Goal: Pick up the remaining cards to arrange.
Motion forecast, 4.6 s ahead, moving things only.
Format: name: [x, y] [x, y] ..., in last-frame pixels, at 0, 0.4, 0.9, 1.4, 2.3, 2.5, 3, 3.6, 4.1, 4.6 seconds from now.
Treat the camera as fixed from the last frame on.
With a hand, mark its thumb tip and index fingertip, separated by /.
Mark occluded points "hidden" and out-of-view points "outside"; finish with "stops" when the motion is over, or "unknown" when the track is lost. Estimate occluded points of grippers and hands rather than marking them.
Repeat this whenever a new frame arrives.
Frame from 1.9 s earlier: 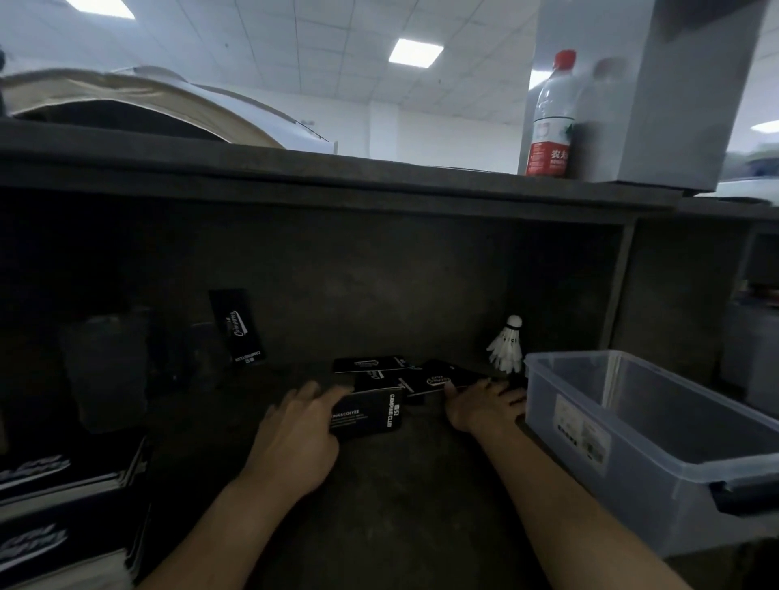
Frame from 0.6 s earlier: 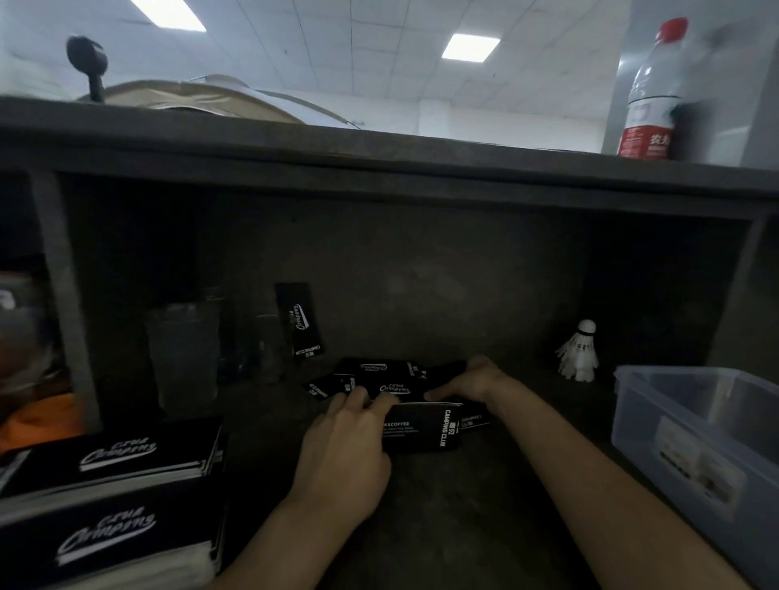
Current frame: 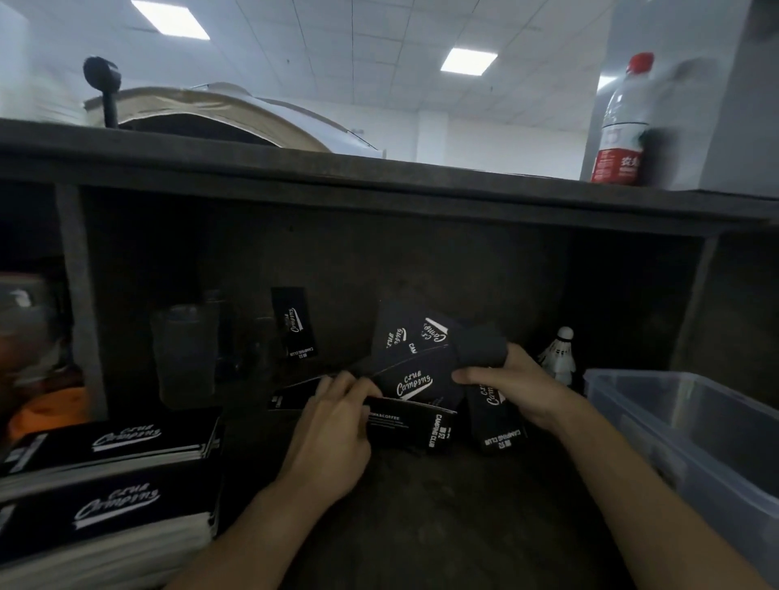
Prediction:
small bunch of black cards: [432, 380] [440, 391] [435, 397] [436, 416] [411, 419] [407, 420] [402, 430] [408, 432] [409, 432] [413, 436]
left hand: [365, 409]/[384, 402] [371, 408]/[378, 401] [374, 403]/[384, 357] [399, 405]/[391, 369] [385, 357]/[383, 386] [374, 352]/[380, 388] [359, 364]/[369, 382] [386, 390]/[379, 397] [383, 396]/[382, 395] [371, 397]/[385, 402]
right hand: [454, 383]/[450, 358] [459, 395]/[454, 371] [460, 405]/[449, 377] [443, 436]/[431, 401] [427, 451]/[414, 391] [413, 447]/[405, 391] [414, 449]/[414, 407] [425, 457]/[428, 424] [424, 457]/[426, 397] [431, 452]/[429, 424]

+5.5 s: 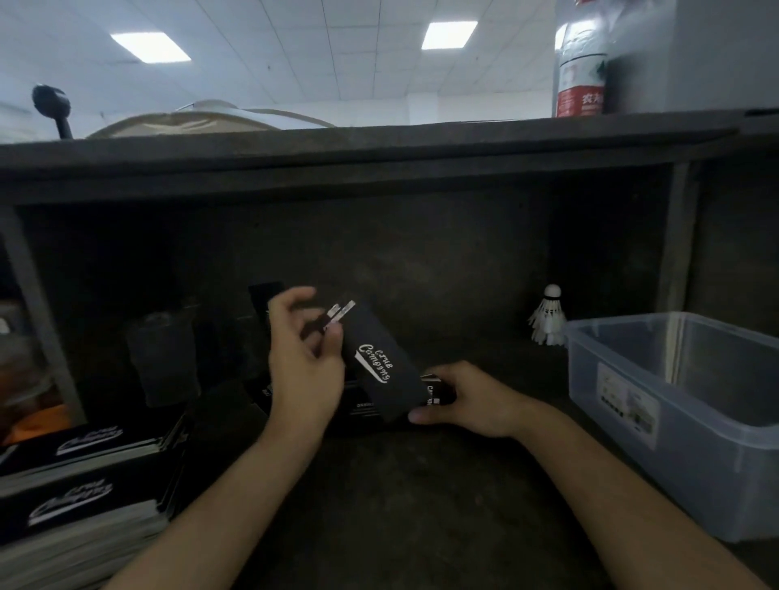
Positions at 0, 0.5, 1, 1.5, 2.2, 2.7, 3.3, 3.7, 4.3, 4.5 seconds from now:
small bunch of black cards: [387, 399] [394, 404] [424, 402] [405, 411] [401, 408] [402, 396] [404, 407] [414, 418] [418, 400] [417, 400]
few loose black cards: [259, 391] [259, 391] [259, 391] [259, 391] [259, 391] [315, 402] [315, 431] [321, 438] [323, 445] [319, 447]
left hand: [337, 328]/[322, 296] [354, 356]/[348, 349] [431, 368]/[435, 369] [385, 322]/[395, 323] [345, 371]/[352, 370] [330, 388]/[275, 378] [346, 428]/[304, 375] [353, 430]/[292, 390] [361, 433]/[302, 410] [370, 453]/[318, 423]
right hand: [409, 417]/[405, 395] [405, 419]/[407, 401] [405, 427]/[397, 401] [404, 429]/[404, 408] [404, 426]/[403, 404] [418, 413]/[420, 400] [420, 421]/[414, 405] [433, 431]/[424, 416] [431, 415]/[429, 401] [431, 415]/[429, 399]

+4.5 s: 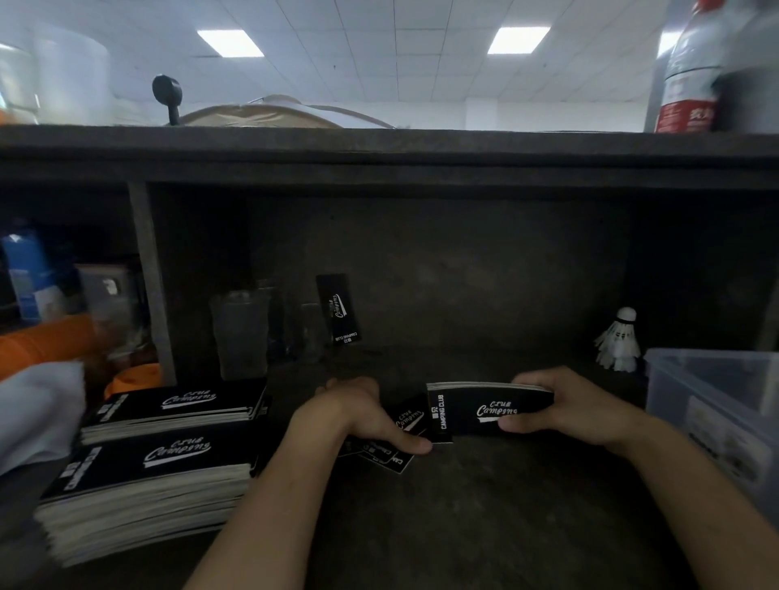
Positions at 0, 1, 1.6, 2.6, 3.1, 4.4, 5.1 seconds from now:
small bunch of black cards: [486, 409] [473, 422] [472, 425] [464, 412] [464, 396] [482, 384] [474, 431]
few loose black cards: [392, 440] [456, 367] [463, 375] hidden hidden hidden hidden
single black card: [337, 308] [337, 308] [337, 308] [337, 308] [349, 285] [451, 354] hidden
left hand: [438, 454]/[378, 417] [432, 375]/[461, 352] [417, 372]/[457, 340] [420, 373]/[432, 368] [366, 293]/[322, 280] [476, 342]/[490, 340] [450, 397]/[441, 391]
right hand: [501, 425]/[497, 409] [498, 442]/[495, 390] [496, 442]/[478, 389] [478, 430]/[476, 406] [477, 415]/[478, 398] [495, 403]/[504, 360] [473, 451]/[492, 395]

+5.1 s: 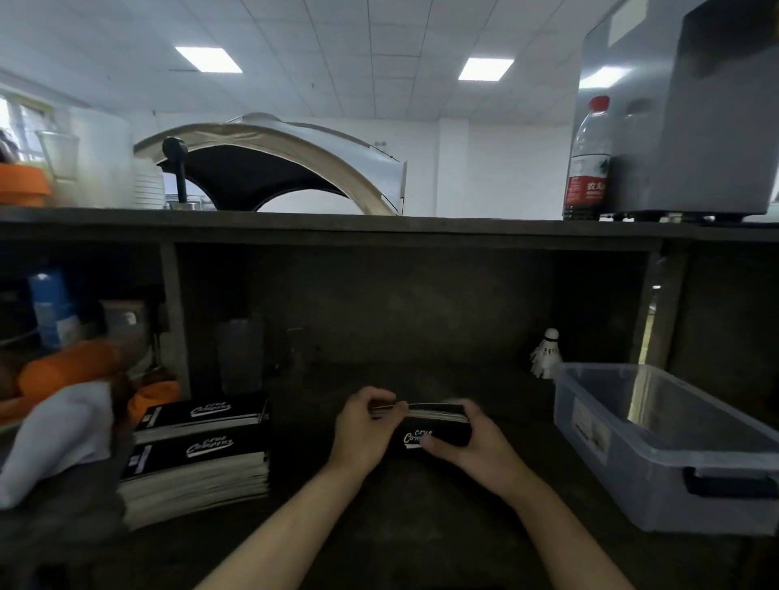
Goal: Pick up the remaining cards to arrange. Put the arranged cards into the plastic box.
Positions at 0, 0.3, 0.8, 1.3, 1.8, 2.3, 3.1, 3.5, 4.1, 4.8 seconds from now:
small bunch of black cards: [422, 429] [421, 431] [424, 436] [413, 420] [193, 432] [190, 447] hidden hidden hidden hidden
thick stack of black cards: [197, 472] [197, 472] [197, 472] [197, 472] [197, 472] [196, 479] [192, 471] [223, 477] [357, 475] [374, 454]
left hand: [406, 405]/[400, 401] [382, 402]/[392, 401] [385, 405]/[396, 407] [251, 416]/[259, 402] [129, 417]/[148, 416] [139, 428]/[149, 422] [131, 438]/[140, 431] [192, 451]/[142, 402] [346, 502]/[344, 409] [283, 411]/[308, 413]
right hand: [420, 443]/[436, 403] [424, 441]/[431, 418] [439, 439]/[434, 417] [430, 420]/[427, 397] [208, 410]/[249, 399] [202, 428]/[250, 433] [187, 452]/[236, 445] [239, 489]/[306, 423] [366, 528]/[403, 414] [388, 491]/[419, 423]

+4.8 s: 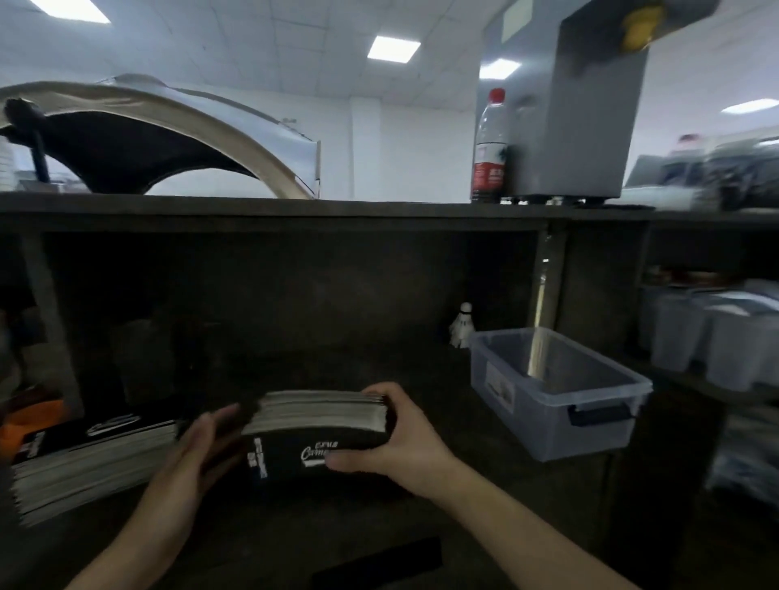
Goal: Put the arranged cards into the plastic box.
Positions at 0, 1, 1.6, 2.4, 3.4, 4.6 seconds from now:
thick stack of black cards: [316, 435] [492, 369] [452, 384] [363, 378] [307, 380] [307, 380]
thick stack of black cards: [97, 460] [97, 460] [97, 460] [97, 460] [120, 451] [134, 458]
clear plastic box: [554, 389] [482, 413] [476, 425] [388, 403] [394, 395] [394, 395]
left hand: [212, 408]/[240, 407] [261, 446]/[277, 445] [413, 442]/[412, 409] [363, 425]/[350, 381] [124, 486]/[152, 428] [135, 484]/[160, 400]
right hand: [333, 468]/[358, 399] [506, 380]/[489, 343] [459, 381]/[472, 376] [361, 366]/[382, 373] [179, 430]/[209, 426] [120, 454]/[169, 437]

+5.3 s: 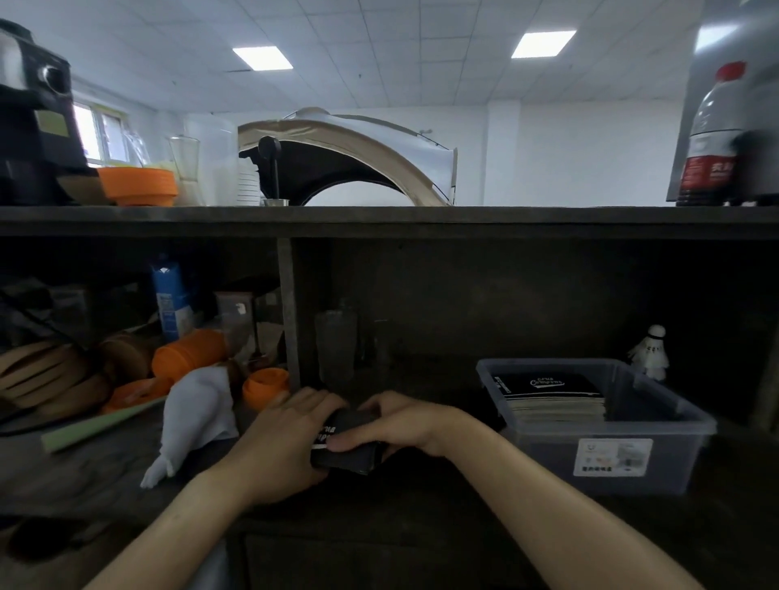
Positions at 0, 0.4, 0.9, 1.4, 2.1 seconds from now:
thick stack of black cards: [344, 440] [360, 447] [389, 422] [617, 376] [569, 427]
left hand: [346, 462]/[361, 400] [322, 408]/[320, 403] [306, 381]/[337, 385] [537, 480]/[486, 362] [542, 464]/[518, 385]
right hand: [332, 449]/[348, 422] [366, 495]/[381, 412] [399, 462]/[418, 401] [626, 367]/[630, 378] [583, 435]/[584, 421]

